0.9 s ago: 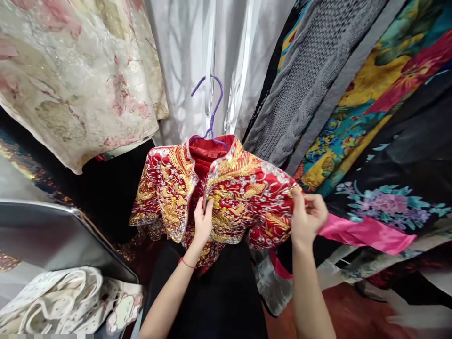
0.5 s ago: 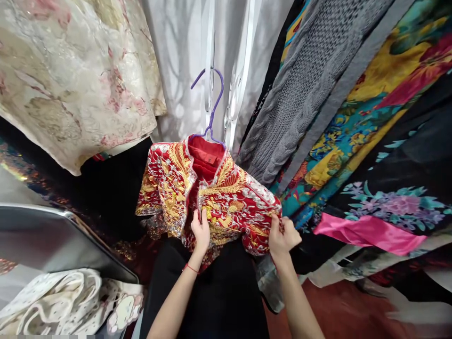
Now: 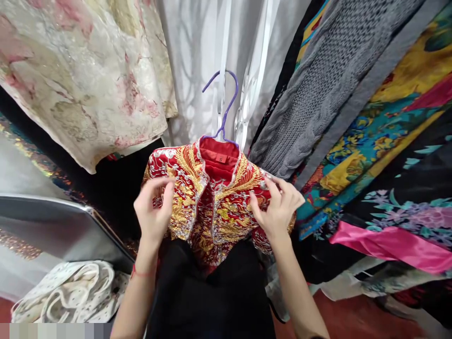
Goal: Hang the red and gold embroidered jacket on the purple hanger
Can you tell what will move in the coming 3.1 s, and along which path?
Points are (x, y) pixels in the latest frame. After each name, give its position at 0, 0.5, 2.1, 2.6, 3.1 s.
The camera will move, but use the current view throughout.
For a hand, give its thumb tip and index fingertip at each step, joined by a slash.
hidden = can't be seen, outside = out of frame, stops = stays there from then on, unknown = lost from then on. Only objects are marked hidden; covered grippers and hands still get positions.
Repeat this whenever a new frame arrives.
red and gold embroidered jacket: (215, 202) (211, 203) (215, 198) (220, 196) (223, 190)
left hand: (175, 187)/(175, 183) (168, 149)/(170, 149) (189, 217)/(189, 219) unknown
right hand: (254, 193)/(268, 179) (258, 163)/(256, 161) (217, 230)/(217, 229) (217, 238)/(219, 239) (214, 241)/(217, 248)

